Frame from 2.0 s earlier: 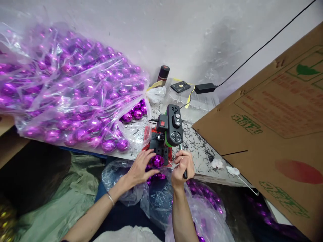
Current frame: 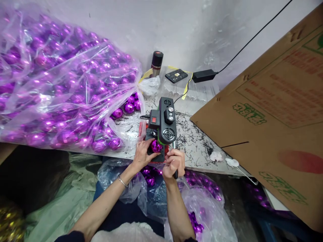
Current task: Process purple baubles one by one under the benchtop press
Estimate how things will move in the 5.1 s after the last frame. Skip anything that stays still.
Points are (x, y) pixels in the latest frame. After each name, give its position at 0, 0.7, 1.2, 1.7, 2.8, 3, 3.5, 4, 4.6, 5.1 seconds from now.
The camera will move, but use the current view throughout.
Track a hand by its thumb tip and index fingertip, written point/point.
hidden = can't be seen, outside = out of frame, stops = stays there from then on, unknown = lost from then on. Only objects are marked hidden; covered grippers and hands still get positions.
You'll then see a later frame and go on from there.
shiny purple bauble: (156, 146) (156, 146) (155, 154) (155, 172) hidden hidden hidden hidden hidden hidden
shiny purple bauble: hidden hidden hidden hidden (137, 143) (139, 143) (143, 177) (133, 182) (143, 144) (153, 145)
black-handled press lever: (175, 171) (174, 170) (186, 168) (178, 169) stops
left hand: (159, 151)/(155, 139) (159, 151)/(155, 140) (158, 162)/(155, 147) (120, 114)/(119, 106) (132, 137)/(135, 134) (134, 138)/(138, 137) (144, 179)/(148, 173) (136, 184)/(140, 175) (142, 141)/(143, 139) (157, 152)/(152, 139)
right hand: (177, 159)/(165, 163) (174, 161)/(165, 163) (183, 153)/(171, 161) (176, 157)/(166, 162) stops

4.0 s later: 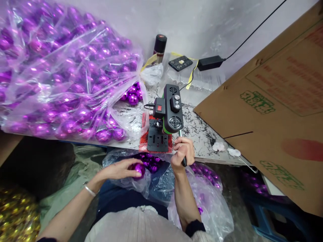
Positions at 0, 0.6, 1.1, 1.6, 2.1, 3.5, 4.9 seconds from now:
shiny purple bauble: (138, 171) (146, 134) (156, 136) (157, 137) (162, 138) (159, 137) (158, 144)
black-handled press lever: (183, 159) (183, 159) (183, 159) (187, 158) (192, 157) (180, 160) (189, 156)
left hand: (141, 172)/(145, 164) (145, 132)/(147, 130) (160, 142)/(155, 130) (160, 142)/(156, 129) (165, 144)/(161, 132) (161, 144)/(158, 132) (158, 151)/(157, 138)
right hand: (182, 146)/(171, 149) (182, 147)/(171, 150) (182, 147)/(171, 150) (186, 144)/(173, 149) (190, 141)/(176, 148) (181, 149)/(169, 152) (188, 142)/(175, 150)

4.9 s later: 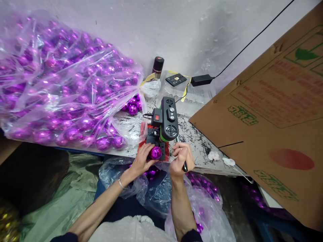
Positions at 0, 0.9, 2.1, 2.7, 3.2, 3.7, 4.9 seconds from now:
shiny purple bauble: hidden hidden hidden hidden (143, 146) hidden (158, 146)
black-handled press lever: (184, 163) (178, 164) (177, 166) (176, 165) (181, 164) (187, 161) (176, 167)
clear plastic bag with some baubles: (141, 183) (135, 196) (135, 194) (137, 190) stops
left hand: (156, 160)/(155, 146) (107, 233)/(108, 239) (131, 173)/(132, 172) (132, 114)/(137, 109) (144, 146)/(143, 141) unknown
right hand: (182, 150)/(171, 158) (178, 154)/(168, 158) (176, 154)/(167, 159) (176, 154)/(166, 159) (180, 151)/(170, 158) (185, 145)/(173, 154) (177, 158)/(166, 160)

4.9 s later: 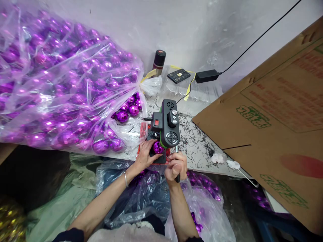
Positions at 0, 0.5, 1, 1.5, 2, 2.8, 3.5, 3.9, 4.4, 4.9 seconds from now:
shiny purple bauble: (158, 147) (159, 146) (149, 156) hidden hidden hidden hidden hidden hidden hidden
shiny purple bauble: hidden hidden hidden hidden (135, 133) (156, 147) (158, 147) (158, 147) (156, 150) hidden
black-handled press lever: (177, 175) (176, 172) (187, 173) (182, 173) (187, 173) (185, 174) (176, 174) (176, 173) (190, 170) (182, 173)
left hand: (161, 153)/(157, 141) (161, 152)/(157, 140) (152, 165)/(148, 147) (127, 118)/(127, 112) (130, 123)/(136, 128) (159, 150)/(155, 140) (160, 151)/(156, 140) (159, 150)/(157, 140) (158, 159)/(155, 144) (136, 116)/(135, 106)
right hand: (178, 165)/(167, 166) (176, 164)/(166, 165) (185, 157)/(174, 166) (181, 158)/(171, 166) (185, 156)/(173, 166) (183, 157)/(171, 165) (177, 163)/(166, 165) (177, 163)/(166, 164) (184, 154)/(174, 164) (180, 158)/(170, 167)

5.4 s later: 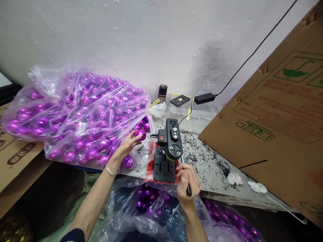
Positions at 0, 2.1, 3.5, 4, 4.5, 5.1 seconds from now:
black-handled press lever: (188, 186) hidden (190, 177) stops
large plastic bag of purple baubles: (85, 116) (85, 116) (91, 117) (88, 110) (86, 112) (97, 113)
clear plastic bag with some baubles: (146, 212) (145, 209) (142, 214) (142, 214) (142, 214) (150, 219)
left hand: (143, 135)/(142, 131) outside (65, 135)/(49, 143) (98, 126)/(89, 125) (86, 133)/(76, 126) (144, 152)/(152, 149)

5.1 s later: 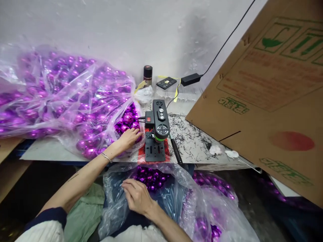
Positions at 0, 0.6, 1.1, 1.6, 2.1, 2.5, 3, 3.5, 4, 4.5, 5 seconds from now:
shiny purple bauble: hidden (134, 151) (149, 145) (154, 147) (156, 147) (157, 148) (158, 148) (157, 147) (150, 179) hidden hidden
shiny purple bauble: hidden hidden hidden hidden hidden hidden hidden hidden hidden (135, 125) (142, 147)
black-handled press lever: (177, 152) (177, 152) (177, 152) (177, 152) (177, 157) (172, 163) (172, 164) (173, 162) (174, 160) (175, 159) (179, 153)
left hand: (134, 139)/(142, 135) (131, 150)/(133, 150) (153, 148)/(146, 140) (157, 152)/(151, 142) (158, 153)/(153, 143) (159, 153)/(154, 143) (160, 154)/(154, 143) (161, 152)/(155, 142) (149, 168)/(149, 155) (139, 128)/(135, 123) (141, 145)/(141, 144)
right hand: (124, 191)/(118, 187) (133, 188)/(126, 186) (139, 189)/(132, 187) (153, 187)/(146, 182) (168, 150)/(165, 147) (171, 155)/(165, 160) (172, 156)/(165, 160) (173, 150)/(167, 159) (172, 148)/(166, 158) (171, 147)/(165, 157) (173, 139)/(169, 152)

